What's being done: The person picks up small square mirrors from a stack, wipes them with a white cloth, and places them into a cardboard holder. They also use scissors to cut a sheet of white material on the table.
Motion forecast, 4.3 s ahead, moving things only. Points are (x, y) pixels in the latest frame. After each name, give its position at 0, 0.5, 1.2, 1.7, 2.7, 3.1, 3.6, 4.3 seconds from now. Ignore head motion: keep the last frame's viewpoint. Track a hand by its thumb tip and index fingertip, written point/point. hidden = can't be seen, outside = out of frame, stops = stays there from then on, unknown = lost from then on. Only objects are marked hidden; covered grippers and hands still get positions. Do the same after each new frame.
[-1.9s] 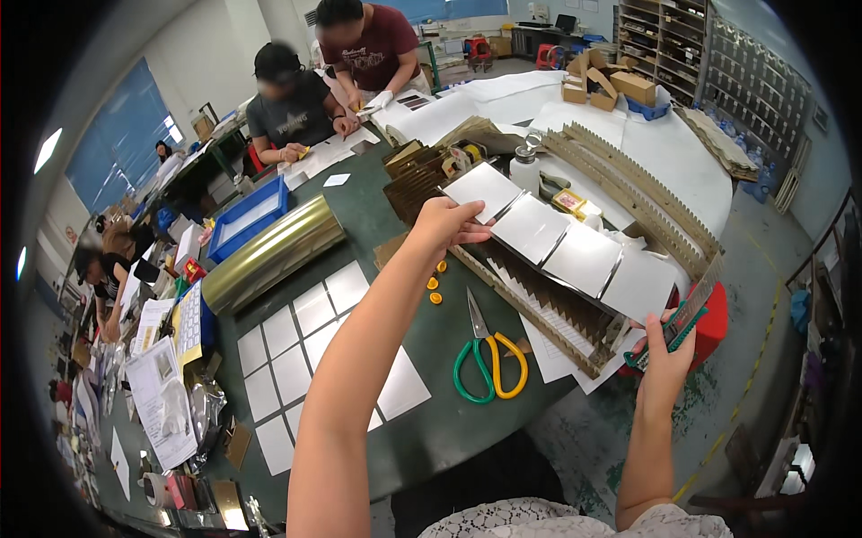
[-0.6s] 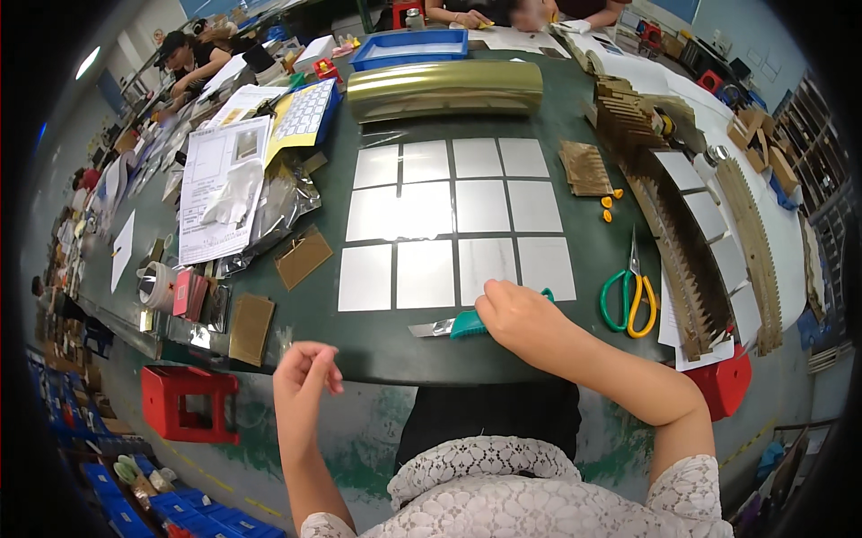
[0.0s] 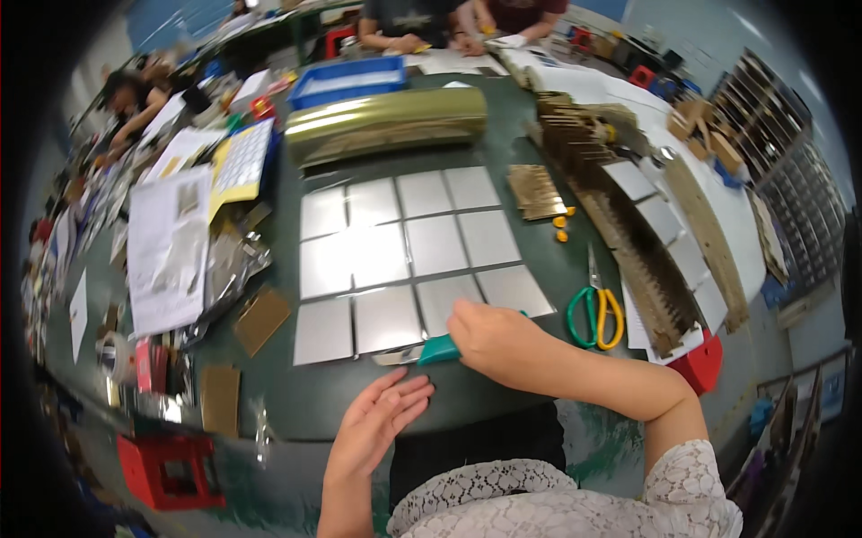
green utility knife: (436, 350) (576, 260) hidden hidden (605, 275) stops
film sheet with grid of square mirrors: (407, 252) (406, 250) (403, 256) (418, 337) (425, 360) (426, 364) (420, 356) (423, 355)
gold-tinted film roll: (387, 125) (387, 125) (378, 129) (392, 166) (393, 181) (392, 157) (394, 142) (397, 130)
left hand: (393, 388)/(408, 375) (377, 337)/(395, 330) (374, 346)/(398, 346) (395, 452)/(422, 447) (450, 414)/(442, 366) stops
right hand: (473, 345)/(473, 337) (581, 279)/(593, 263) (462, 96)/(463, 117) (499, 112)/(492, 133) (415, 202)/(410, 162) (384, 127)/(398, 122) (412, 144)/(409, 116) (424, 127)/(429, 92)

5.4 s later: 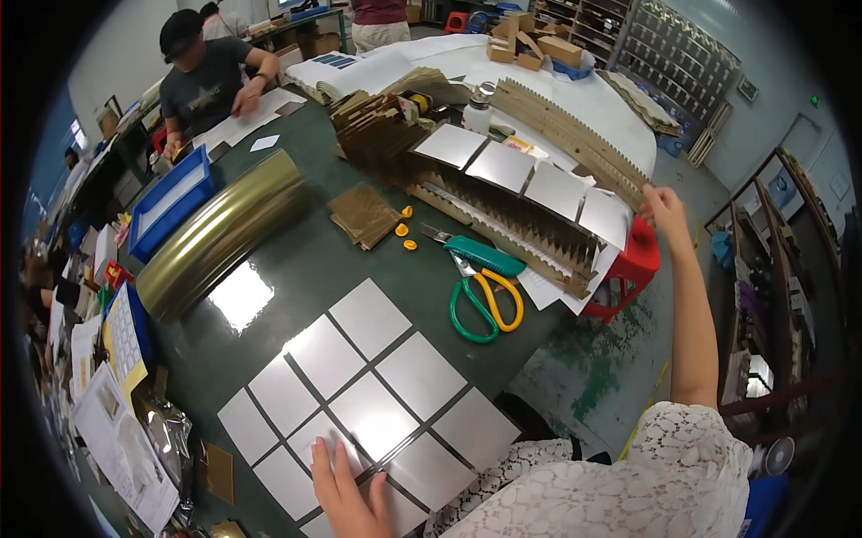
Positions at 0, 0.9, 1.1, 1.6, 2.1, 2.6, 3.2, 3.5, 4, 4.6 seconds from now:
small square mirror: hidden hidden hidden hidden (397, 132) (307, 344) (264, 342) (164, 321) (147, 325) (217, 286)
left hand: (378, 478)/(339, 447) (394, 479)/(355, 447) (392, 478)/(352, 448) (380, 489)/(334, 462) (357, 491)/(305, 454) (334, 405)/(263, 298) (291, 374)/(237, 311) (160, 320)/(156, 304) (124, 307)/(128, 311) (238, 327)/(178, 269)
right hand: (643, 186)/(640, 199) (634, 222)/(625, 225) (647, 182)/(654, 175) (393, 166)/(415, 97) (385, 154)/(398, 87) (317, 372)/(257, 231) (293, 155)/(308, 153) (273, 146)/(283, 168) (279, 147)/(281, 169) (284, 169)/(295, 150)

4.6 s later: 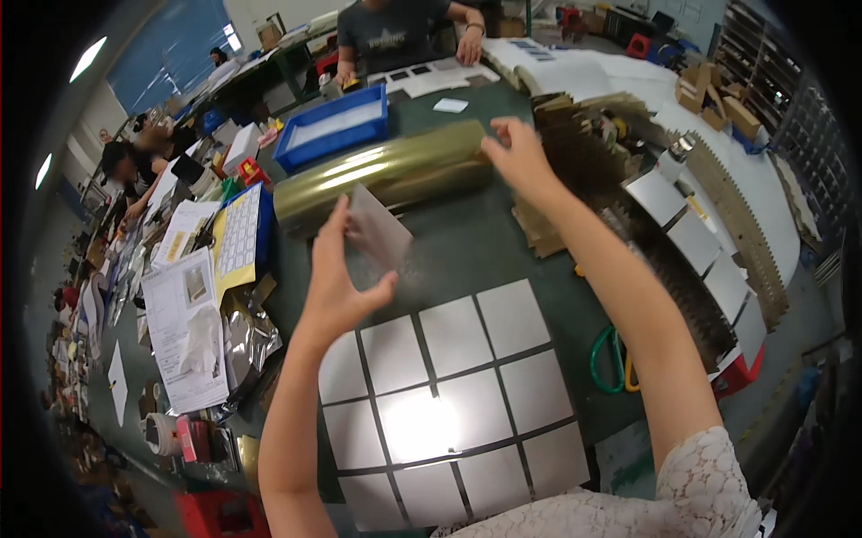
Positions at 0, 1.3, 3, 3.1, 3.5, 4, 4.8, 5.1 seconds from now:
small square mirror: (380, 231) (492, 245) (492, 249) (492, 250) (491, 250) (493, 250) (480, 230) (487, 249)
left hand: (385, 278)/(342, 199) (475, 280)/(480, 203) (477, 282)/(479, 211) (476, 281)/(479, 210) (475, 280)/(479, 210) (477, 280)/(483, 208) (469, 267)/(461, 190) (474, 282)/(481, 206)
right hand: (482, 143)/(495, 127) (599, 395)/(596, 382) unknown

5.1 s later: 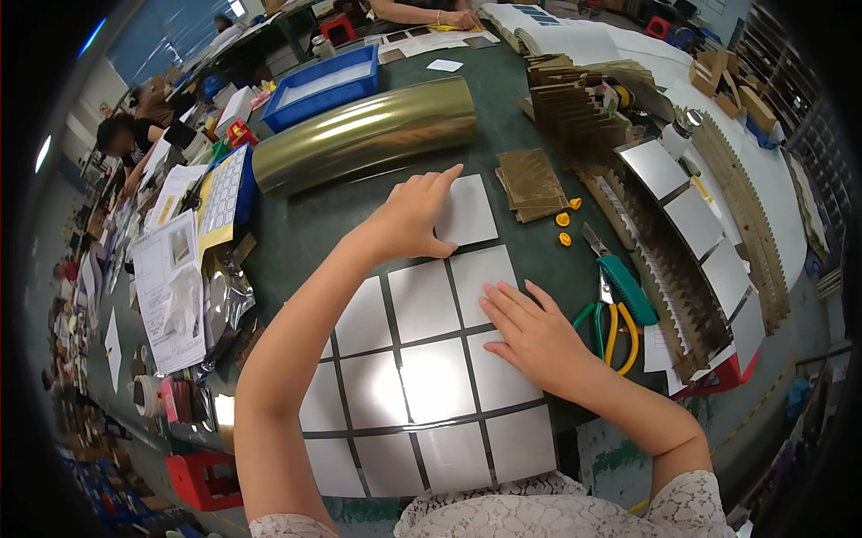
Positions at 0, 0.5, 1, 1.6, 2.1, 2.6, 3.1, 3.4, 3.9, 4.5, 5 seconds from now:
small square mirror: hidden hidden hidden hidden hidden hidden (605, 114) (534, 143) (430, 252) (406, 227) (408, 228)
left hand: (449, 246)/(459, 166) (451, 244)/(461, 167) (452, 246)/(460, 171) (452, 247)/(456, 176) (453, 232)/(454, 174) (418, 234)/(457, 211) (383, 228)/(386, 180) (431, 270)/(407, 153) (435, 317)/(404, 167) (395, 260)/(402, 181) (397, 259)/(404, 181)
right hand: (492, 347)/(489, 304) (499, 360)/(498, 316) (509, 355)/(503, 309) (512, 353)/(508, 311) (528, 347)/(517, 297) (592, 145)/(622, 93) (586, 138)/(621, 92) (544, 152)/(557, 47) (462, 302)/(437, 129) (515, 225)/(504, 128) (519, 223)/(504, 132)

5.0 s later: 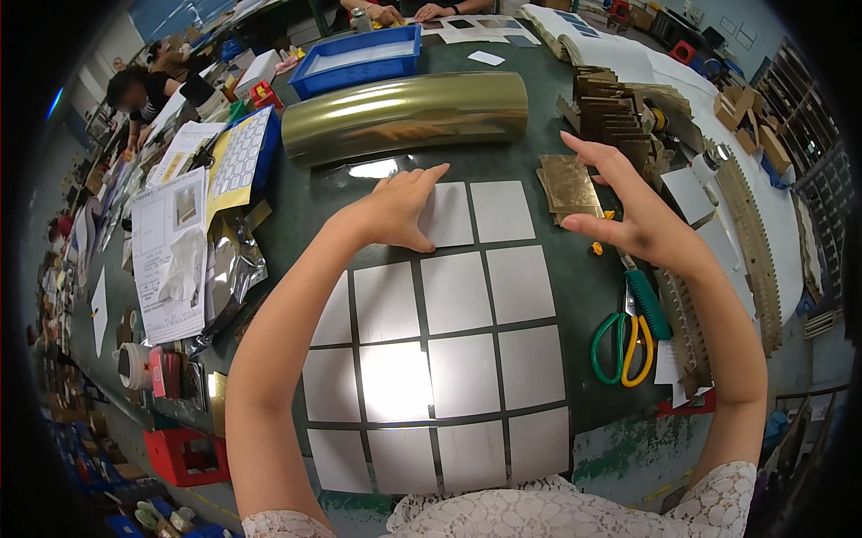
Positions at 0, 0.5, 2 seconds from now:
left hand: (426, 246)/(443, 167) (429, 248)/(445, 169) (437, 233)/(439, 168)
right hand: (572, 227)/(569, 136) (575, 231)/(570, 142) (614, 153)/(648, 107)

